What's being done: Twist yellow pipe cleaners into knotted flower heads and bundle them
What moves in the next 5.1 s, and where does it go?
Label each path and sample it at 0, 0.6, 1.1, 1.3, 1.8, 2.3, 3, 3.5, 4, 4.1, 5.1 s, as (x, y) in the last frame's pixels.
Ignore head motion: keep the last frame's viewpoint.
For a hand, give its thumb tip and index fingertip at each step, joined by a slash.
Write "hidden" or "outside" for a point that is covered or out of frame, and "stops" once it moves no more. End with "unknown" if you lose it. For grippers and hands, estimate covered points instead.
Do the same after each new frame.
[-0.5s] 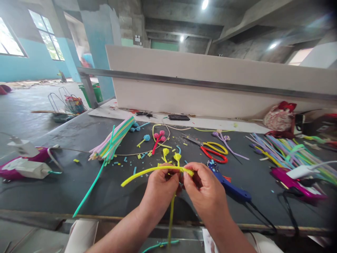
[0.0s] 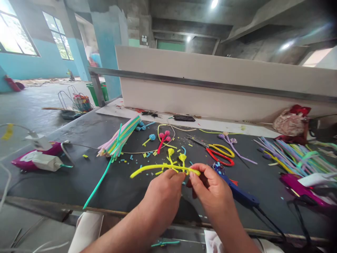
yellow pipe cleaner with knotted flower head: (187, 170) (185, 182) (184, 183) (183, 180) (187, 177) (195, 166) (193, 155) (189, 151) (195, 158) stops
left hand: (179, 183)/(187, 185) (178, 178)/(179, 184) (178, 183)/(176, 188) (176, 182)/(178, 188) (177, 182)/(181, 185) (191, 171)/(188, 180) (191, 158)/(186, 161) (188, 153)/(183, 156) (193, 160)/(192, 161) (194, 160)/(192, 163) (193, 163)/(186, 174)
right hand: (191, 173)/(189, 170) (185, 184)/(180, 184) (180, 187)/(181, 179) (183, 181)/(182, 177) (186, 177)/(187, 175) (193, 166)/(195, 165) (189, 157)/(191, 157) (201, 155)/(202, 159) (198, 160)/(194, 153) (197, 160)/(194, 156) (198, 154)/(194, 154)

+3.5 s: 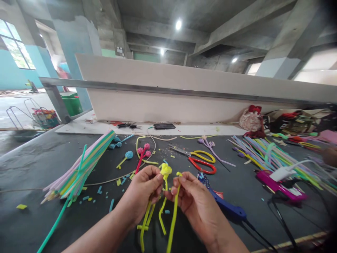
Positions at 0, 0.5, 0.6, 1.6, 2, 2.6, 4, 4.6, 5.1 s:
yellow pipe cleaner with knotted flower head: (166, 171) (173, 180) (173, 181) (171, 179) (163, 171) (168, 175) (167, 177) (169, 181) (170, 185)
left hand: (166, 174)/(161, 178) (171, 183)/(171, 183) (173, 183)/(171, 185) (172, 187)/(164, 205) (164, 175)/(167, 184) (166, 181)/(163, 195) (165, 183)/(159, 197) (163, 188)/(157, 198) (165, 192)/(158, 204)
right hand: (179, 175)/(181, 179) (176, 183)/(172, 172) (175, 182)/(173, 176) (175, 175)/(173, 173) (177, 178)/(173, 169) (164, 185)/(165, 169) (166, 191)/(171, 200) (166, 189)/(177, 199) (165, 191)/(178, 200)

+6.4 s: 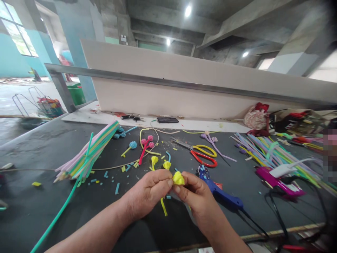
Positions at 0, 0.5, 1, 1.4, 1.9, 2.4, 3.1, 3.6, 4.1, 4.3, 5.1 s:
yellow pipe cleaner with knotted flower head: (179, 179) (183, 194) (183, 196) (167, 172) (177, 187) (181, 196) (179, 196) (173, 192) (171, 174) (174, 173) (178, 178)
left hand: (173, 180)/(165, 193) (178, 198)/(174, 215) (177, 200)/(175, 215) (167, 179)/(159, 188) (175, 194)/(169, 206) (177, 198)/(166, 210) (176, 198)/(168, 209) (169, 201)/(162, 202) (168, 181)/(163, 190) (172, 178)/(166, 189) (178, 183)/(172, 198)
right hand: (172, 186)/(178, 193) (179, 195)/(186, 198) (182, 184)/(177, 189) (174, 181)/(169, 187) (183, 203)/(178, 209) (188, 214)/(180, 221) (191, 212)/(182, 222) (184, 211)/(183, 221) (174, 182)/(172, 186) (172, 178)/(174, 185) (182, 188)/(183, 201)

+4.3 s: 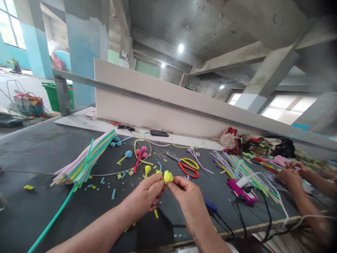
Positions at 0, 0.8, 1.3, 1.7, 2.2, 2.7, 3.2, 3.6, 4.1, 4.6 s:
yellow pipe cleaner with knotted flower head: (168, 177) (171, 181) (170, 182) (175, 178) (178, 180) (176, 184) (177, 182) (177, 183) (179, 201) (178, 194)
left hand: (167, 181)/(161, 190) (171, 184)/(165, 197) (173, 186)/(165, 198) (177, 190)/(170, 197) (179, 187)/(177, 186) (177, 189)/(174, 193) (175, 191)/(174, 193) (174, 190)/(173, 195) (174, 197)/(174, 200) (171, 203)/(176, 197)
right hand: (167, 182)/(167, 187) (173, 189)/(173, 200) (172, 191)/(170, 198) (177, 186)/(175, 188) (184, 191)/(178, 192) (176, 191)/(172, 192) (178, 189)/(176, 194) (184, 189)/(181, 185) (181, 203)/(177, 200) (180, 200)/(179, 194)

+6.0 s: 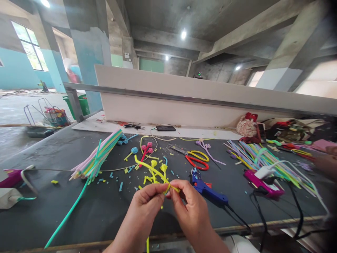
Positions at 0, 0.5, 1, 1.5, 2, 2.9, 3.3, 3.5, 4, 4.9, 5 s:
yellow pipe cleaner with knotted flower head: (172, 187) (170, 190) (162, 192) (165, 194) (174, 183) (178, 168) (176, 172) (173, 172) (167, 217) (186, 171) (184, 172)
left hand: (169, 193)/(171, 189) (171, 191)/(165, 192) (165, 189)/(159, 192) (166, 193)/(161, 196) (166, 183)/(167, 186) (174, 176)/(170, 179) (172, 179)/(169, 182) (172, 178)/(169, 182) (173, 203)/(172, 207) (167, 174)/(167, 180) (168, 174)/(170, 174)
right hand: (173, 189)/(170, 187) (171, 194)/(168, 190) (168, 201)/(161, 192) (165, 197)/(162, 194) (176, 181)/(174, 183) (174, 173)/(174, 172) (174, 176)/(175, 179) (174, 174)/(177, 184) (171, 217)/(175, 224) (183, 178)/(185, 183) (181, 179)/(182, 184)

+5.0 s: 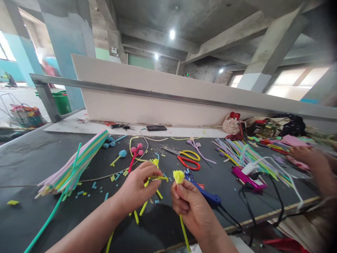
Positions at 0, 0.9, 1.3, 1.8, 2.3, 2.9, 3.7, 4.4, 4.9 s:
yellow pipe cleaner with knotted flower head: (179, 177) (165, 181) (163, 183) (162, 182) (176, 170) (169, 176) (169, 177) (169, 176) (164, 182)
left hand: (161, 180)/(163, 179) (165, 183)/(167, 179) (167, 189)/(169, 183) (167, 186)/(169, 184) (165, 179)/(169, 180) (162, 188)/(172, 187) (162, 187)/(168, 190) (165, 184)/(166, 188) (164, 183)/(168, 179)
right hand: (176, 186)/(177, 190) (165, 186)/(166, 195) (165, 187)/(164, 195) (167, 189)/(163, 199) (179, 175)/(175, 180) (172, 180)/(168, 186) (169, 185)/(165, 191) (171, 184)/(164, 192) (168, 185)/(161, 198)

